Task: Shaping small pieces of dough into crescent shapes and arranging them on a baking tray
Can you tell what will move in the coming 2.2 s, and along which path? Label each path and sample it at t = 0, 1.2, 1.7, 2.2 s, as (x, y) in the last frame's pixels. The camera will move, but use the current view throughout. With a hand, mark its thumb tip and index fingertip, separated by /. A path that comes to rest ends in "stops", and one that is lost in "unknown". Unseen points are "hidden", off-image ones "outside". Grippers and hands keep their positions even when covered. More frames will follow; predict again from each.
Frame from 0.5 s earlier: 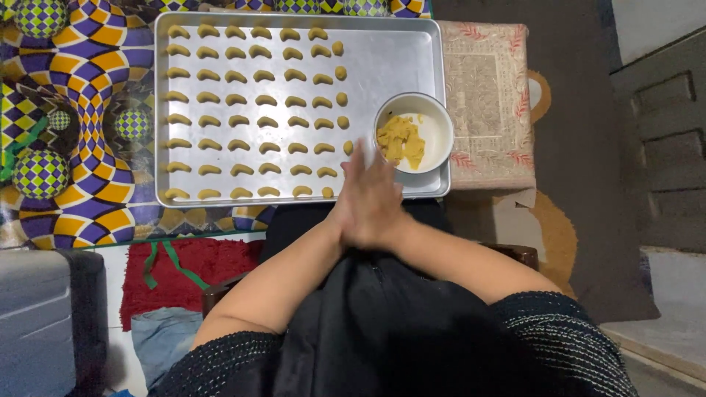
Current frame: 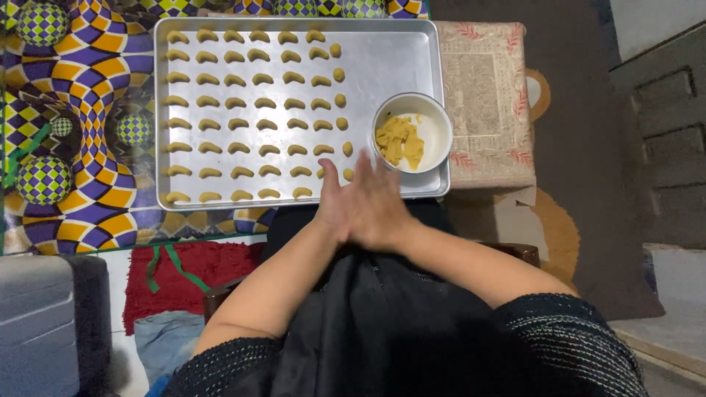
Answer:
left hand: (318, 160)/(373, 160) (329, 165)/(392, 173) (331, 151)/(387, 156) (315, 158)/(375, 153)
right hand: (343, 233)/(359, 162) (351, 193)/(383, 135) (333, 237)/(351, 166) (346, 211)/(370, 153)

